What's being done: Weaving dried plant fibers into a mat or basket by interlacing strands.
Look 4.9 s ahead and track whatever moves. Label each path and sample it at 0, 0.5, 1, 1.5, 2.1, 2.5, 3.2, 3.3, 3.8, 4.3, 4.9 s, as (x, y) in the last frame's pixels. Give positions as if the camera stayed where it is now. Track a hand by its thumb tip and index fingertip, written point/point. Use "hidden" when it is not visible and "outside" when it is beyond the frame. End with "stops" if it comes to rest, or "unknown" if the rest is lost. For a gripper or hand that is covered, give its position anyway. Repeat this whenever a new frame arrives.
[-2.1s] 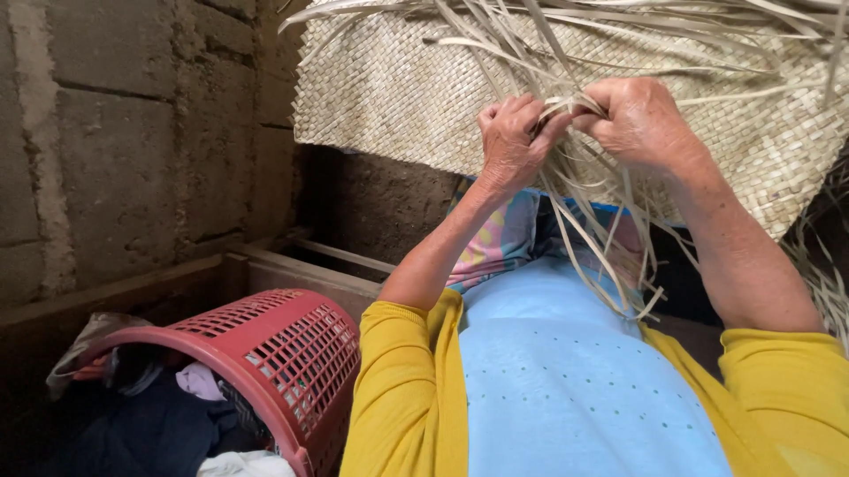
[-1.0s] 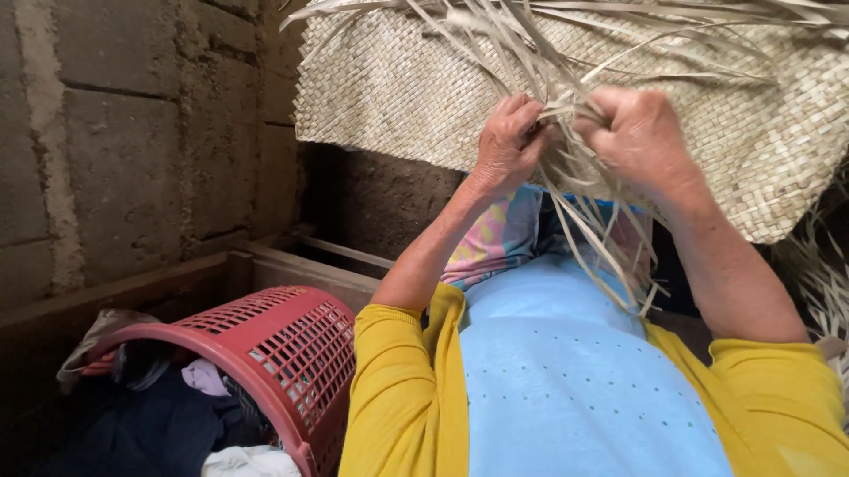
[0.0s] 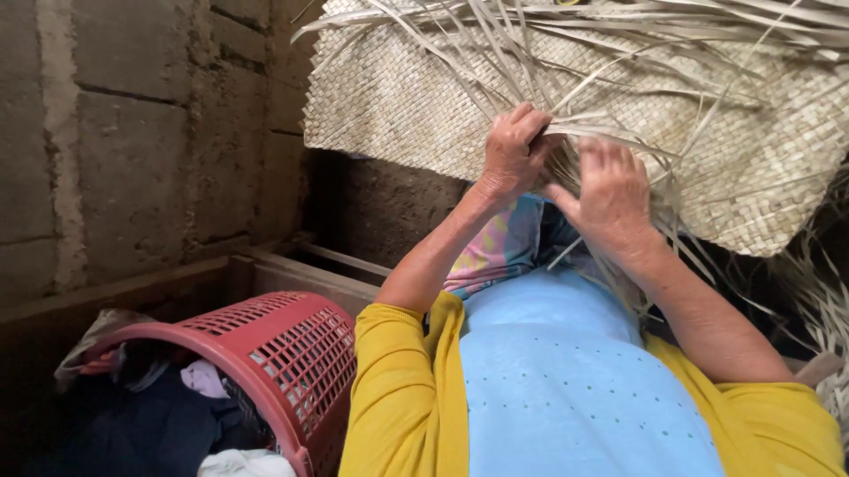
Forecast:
left hand: (557, 131)/(550, 125) (494, 34)/(496, 23) (516, 122)/(510, 127) (531, 141)/(527, 130) (515, 4)/(526, 3) (502, 81)/(500, 92) (537, 109)/(529, 113) (536, 110)/(530, 112) (524, 104)/(524, 117) (498, 102)/(497, 98) (548, 129)/(538, 129)
right hand: (550, 183)/(582, 139) (574, 167)/(559, 153) (576, 174)/(572, 147) (549, 193)/(548, 185) (593, 181)/(598, 175) (575, 167)/(593, 164) (578, 170)/(592, 166) (578, 170)/(592, 167) (584, 173)/(595, 165) (567, 165)/(566, 180) (561, 165)/(569, 181)

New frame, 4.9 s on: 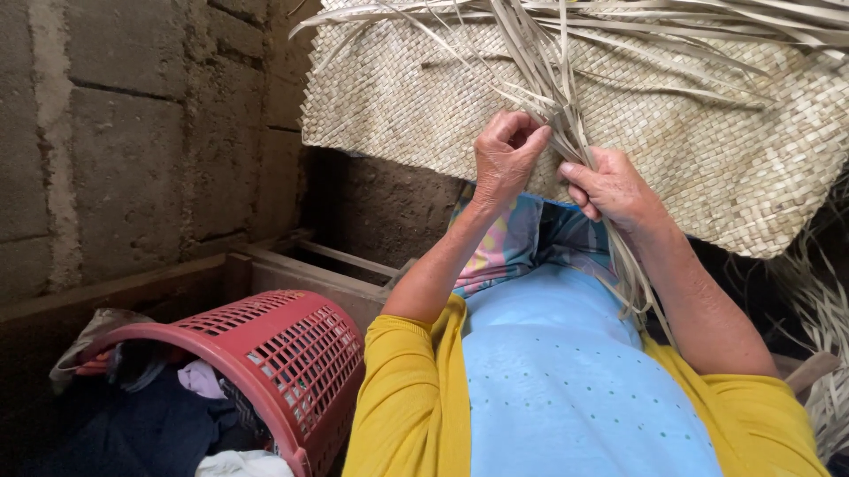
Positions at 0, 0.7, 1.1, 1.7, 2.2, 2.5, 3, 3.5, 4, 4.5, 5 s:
bundle of dried palm strips: (568, 127) (536, 139) (531, 140) (557, 135) (559, 130) (557, 130) (565, 127) stops
left hand: (549, 128)/(539, 128) (528, 94)/(526, 95) (511, 44)/(554, 57) (542, 129)/(523, 122) (561, 141)/(534, 127) (537, 116)/(534, 108) (511, 118)/(533, 146) (529, 122)/(531, 108) (553, 111)/(553, 109) (547, 106)/(541, 110) (539, 120)/(543, 123)
right hand: (562, 165)/(570, 181) (582, 167)/(566, 135) (540, 204)/(554, 149) (541, 181)/(557, 196) (547, 179)/(557, 189) (545, 179)/(556, 188) (555, 184)/(551, 181) (581, 177)/(555, 179) (576, 177)/(566, 193) (577, 180)/(552, 184) (582, 175)/(553, 175)

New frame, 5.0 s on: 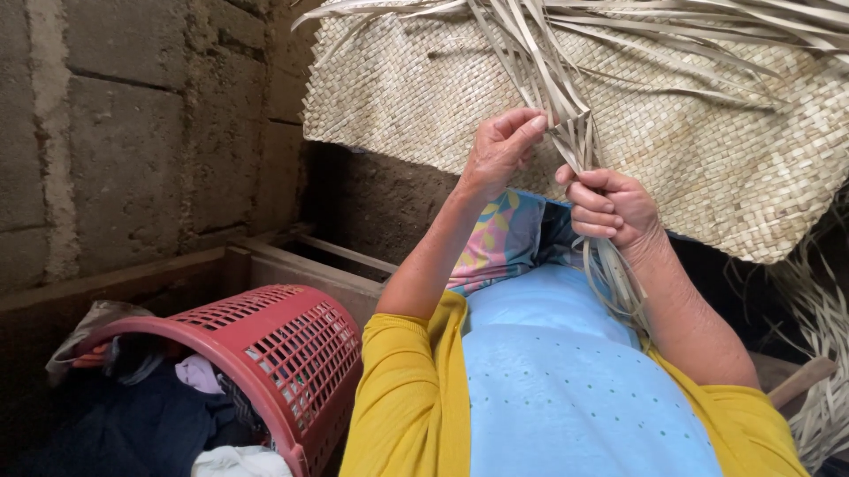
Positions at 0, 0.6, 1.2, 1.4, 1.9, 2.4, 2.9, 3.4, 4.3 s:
bundle of dried palm strips: (572, 126) (571, 129) (546, 141) (544, 143) (550, 158) (551, 145) (551, 140) (559, 133) (565, 128)
left hand: (544, 118)/(547, 121) (564, 133)/(550, 126) (544, 105)/(547, 85) (565, 102)/(561, 70) (534, 49)/(545, 43) (505, 115)/(501, 115) (533, 129)/(538, 136) (525, 127)/(529, 123) (525, 118)/(537, 109)
right hand: (585, 175)/(556, 174) (577, 179)/(553, 179) (539, 198)/(546, 203) (542, 198)/(543, 200) (562, 169)/(552, 184) (558, 159)/(549, 172) (556, 157)/(554, 171) (572, 156)/(560, 169) (577, 157)/(551, 161)

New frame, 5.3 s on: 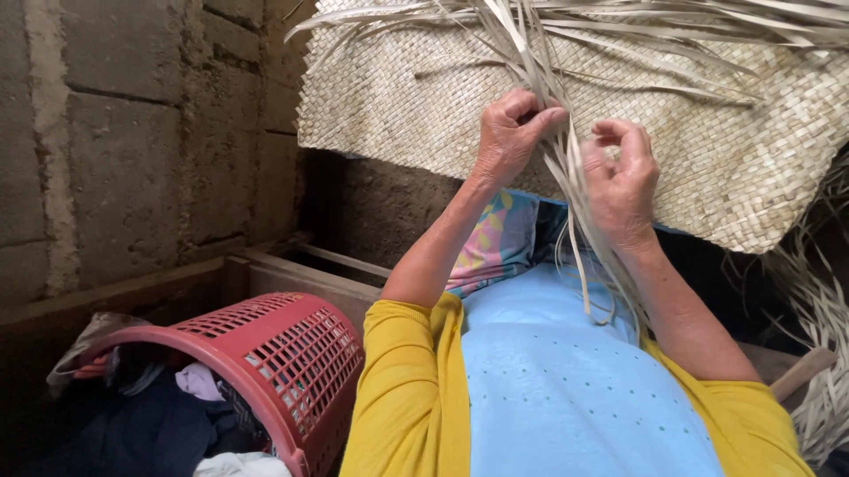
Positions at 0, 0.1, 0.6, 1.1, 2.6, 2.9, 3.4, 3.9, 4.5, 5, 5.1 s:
left hand: (563, 111)/(549, 122) (561, 109)/(544, 126) (534, 92)/(542, 117) (531, 120)/(538, 112) (530, 108)/(529, 108) (530, 108)/(530, 107) (532, 107)/(531, 108) (548, 130)/(534, 129) (509, 114)/(513, 115) (503, 114)/(507, 120) (504, 113)/(507, 119)
right hand: (585, 143)/(594, 128) (570, 154)/(584, 141) (577, 153)/(575, 148) (573, 150)/(577, 140) (570, 144)/(579, 138) (552, 151)/(573, 138) (548, 153)/(571, 139) (551, 152)/(570, 140) (774, 105)/(777, 76) (795, 72)/(777, 74) (817, 58)/(798, 54)

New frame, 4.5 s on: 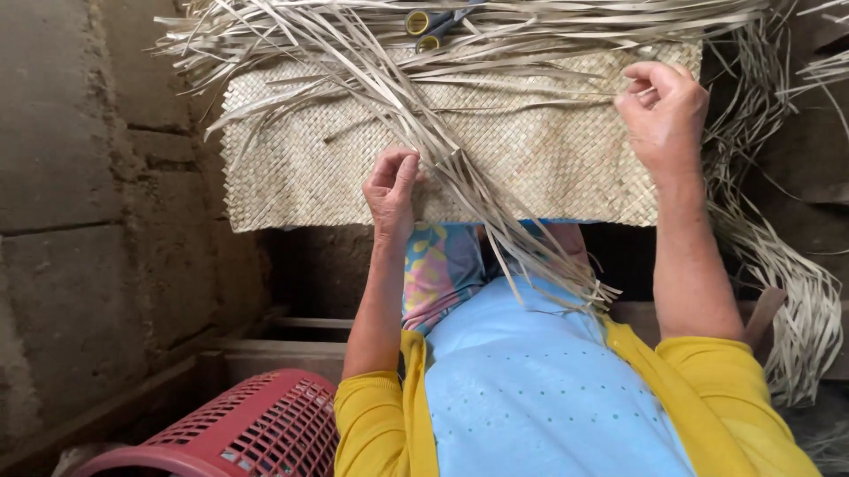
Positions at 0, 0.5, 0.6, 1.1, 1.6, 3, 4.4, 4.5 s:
bundle of dried palm strips: (451, 162) (445, 160) (447, 160) (444, 166) (438, 175) (438, 175) (450, 165) (452, 165)
single dried palm strip: (478, 110) (478, 110) (478, 110) (478, 93) hidden (453, 159) (455, 144) (458, 144)
left hand: (413, 159)/(417, 158) (408, 160)/(415, 164) (409, 159)/(415, 163) (426, 169)/(427, 172) (500, 208)/(501, 181) (454, 165)/(451, 155) (442, 161)/(436, 156) (444, 163)/(438, 156)
right hand: (632, 96)/(624, 73) (640, 65)/(626, 70) (650, 51)/(634, 52) (612, 100)/(614, 103) unknown

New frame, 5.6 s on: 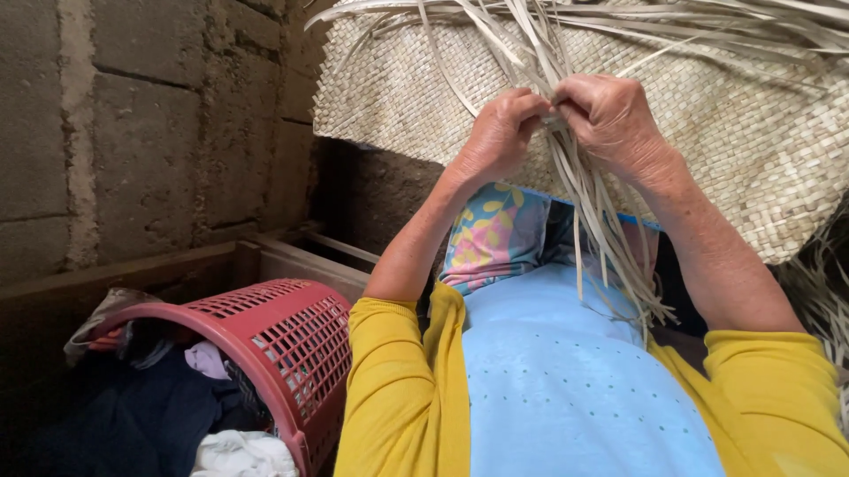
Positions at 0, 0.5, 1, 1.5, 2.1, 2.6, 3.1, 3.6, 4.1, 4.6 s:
left hand: (538, 115)/(549, 118) (548, 117)/(547, 118) (545, 116)/(542, 125) (550, 113)/(544, 123) (551, 113)/(549, 115) (551, 118)/(552, 115) (554, 115)/(548, 114) (551, 113)/(546, 117) (554, 117)/(544, 126) (560, 113)/(557, 117)
right hand: (559, 103)/(553, 105) (555, 97)/(556, 106) (554, 139)/(558, 138) (571, 137)/(575, 146) (553, 146)/(556, 139) (571, 122)/(551, 107) (567, 98)/(559, 101) (555, 100)/(562, 97) (563, 144)/(569, 134) (569, 139)/(575, 135)

